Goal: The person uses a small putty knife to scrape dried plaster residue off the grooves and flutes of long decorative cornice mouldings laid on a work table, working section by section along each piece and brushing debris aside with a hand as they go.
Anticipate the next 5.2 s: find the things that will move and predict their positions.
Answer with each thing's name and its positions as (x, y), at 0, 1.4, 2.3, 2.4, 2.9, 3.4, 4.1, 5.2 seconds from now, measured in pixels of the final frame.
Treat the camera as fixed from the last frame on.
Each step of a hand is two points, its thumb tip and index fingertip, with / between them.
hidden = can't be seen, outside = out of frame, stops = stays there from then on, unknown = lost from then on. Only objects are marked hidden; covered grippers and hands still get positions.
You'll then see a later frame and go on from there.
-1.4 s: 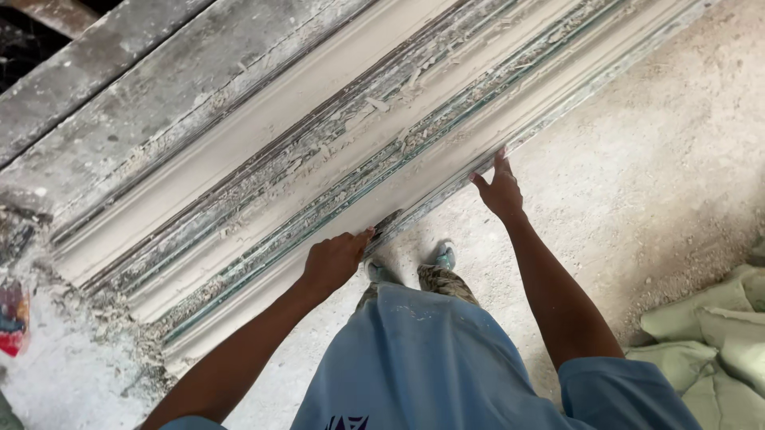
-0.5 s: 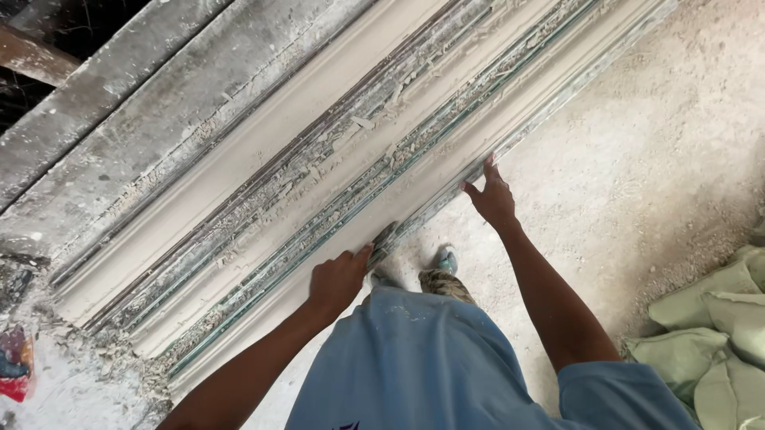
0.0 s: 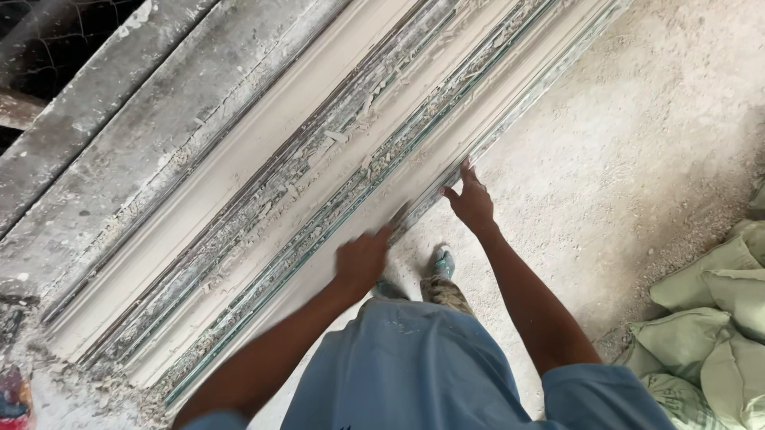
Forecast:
small putty knife: (392, 226) (388, 216) (481, 117) (494, 103) (495, 108) (455, 145) (453, 173) (608, 12)
left hand: (381, 245)/(386, 226) (378, 237)/(384, 215) (459, 142)/(460, 133) (479, 123)/(480, 112) (486, 127)/(487, 110) (450, 158)/(451, 142) (437, 197)/(450, 168) (589, 35)/(590, 23)
right hand: (437, 188)/(468, 151) (508, 132)/(530, 105) (506, 107)/(543, 64) (511, 110)/(544, 70) (507, 114)/(540, 71) (618, 41)/(624, 17) (594, 16)/outside (630, 3)/outside

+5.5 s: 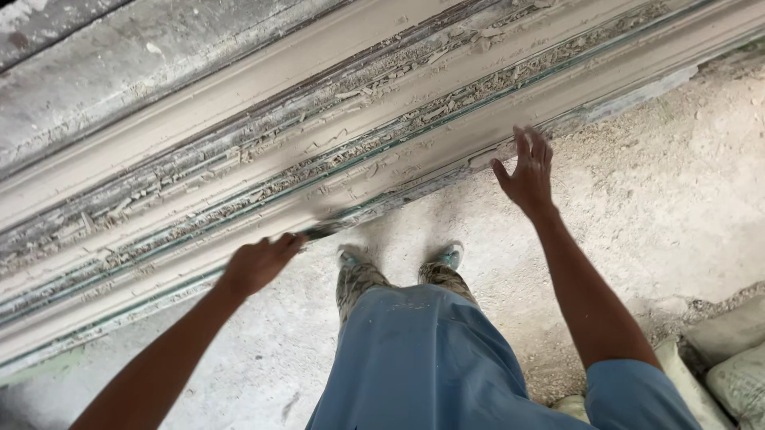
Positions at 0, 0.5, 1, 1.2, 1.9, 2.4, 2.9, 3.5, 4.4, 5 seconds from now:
small putty knife: (312, 234) (369, 210) (381, 211) (437, 186) (442, 181) (441, 178) (436, 172) (467, 161) (546, 131) (554, 130)
left hand: (289, 250)/(307, 231) (352, 228)/(365, 209) (383, 222)/(391, 201) (404, 210)/(415, 192) (405, 204)/(415, 187) (419, 197)/(431, 179) (423, 192)/(427, 175) (444, 184)/(453, 176) (529, 154)/(534, 143) (544, 140)/(545, 134)
right hand: (485, 160)/(509, 122) (481, 168)/(498, 112) (486, 168)/(502, 113) (487, 169)/(500, 117) (500, 159)/(503, 114) (516, 149)/(516, 110) (542, 142)/(581, 106) (541, 139)/(587, 107) (614, 131)/(636, 109) (630, 92)/(689, 59)

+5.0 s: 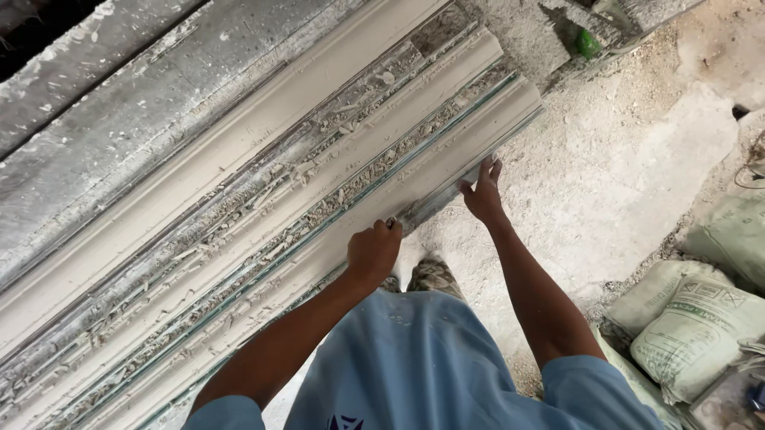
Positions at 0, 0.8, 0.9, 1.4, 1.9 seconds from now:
left hand: (388, 235)/(390, 226) (380, 240)/(385, 232) (383, 231)/(387, 226) (383, 231)/(388, 210) (391, 227)/(392, 218)
right hand: (452, 172)/(491, 136) (475, 157)/(484, 143) (474, 159)/(485, 147) (474, 157)/(486, 143) (485, 145)/(486, 135)

